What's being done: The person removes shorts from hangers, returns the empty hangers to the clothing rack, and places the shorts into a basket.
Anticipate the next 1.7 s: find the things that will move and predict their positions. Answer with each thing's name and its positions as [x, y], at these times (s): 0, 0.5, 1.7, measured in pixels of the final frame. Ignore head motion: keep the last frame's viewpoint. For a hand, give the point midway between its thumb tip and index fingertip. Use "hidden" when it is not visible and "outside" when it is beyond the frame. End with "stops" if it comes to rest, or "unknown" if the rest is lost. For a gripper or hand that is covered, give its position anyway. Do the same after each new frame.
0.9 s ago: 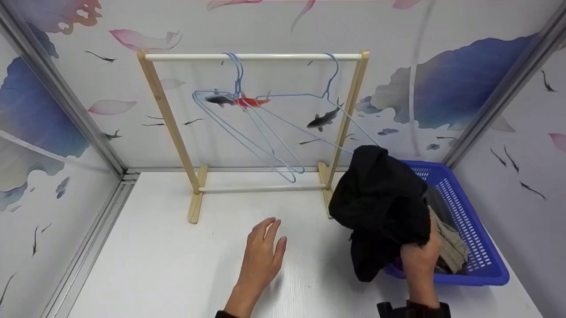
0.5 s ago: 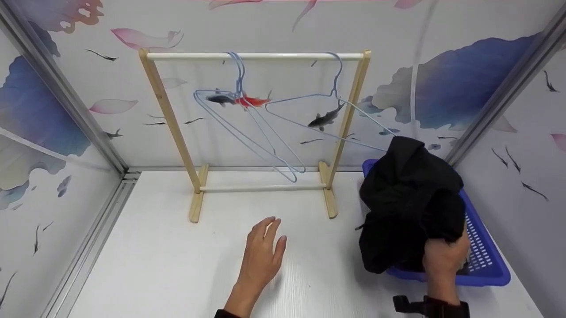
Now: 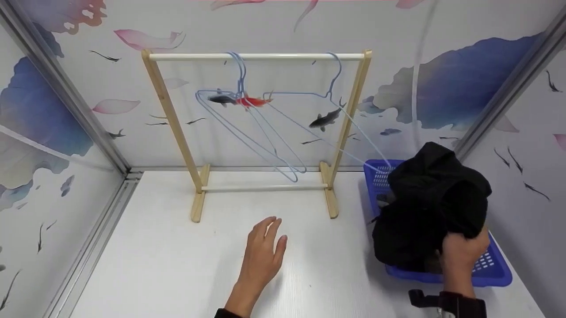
black shorts: [431, 205] [430, 211] [408, 215]
right hand: [459, 213] [462, 220] [425, 212]

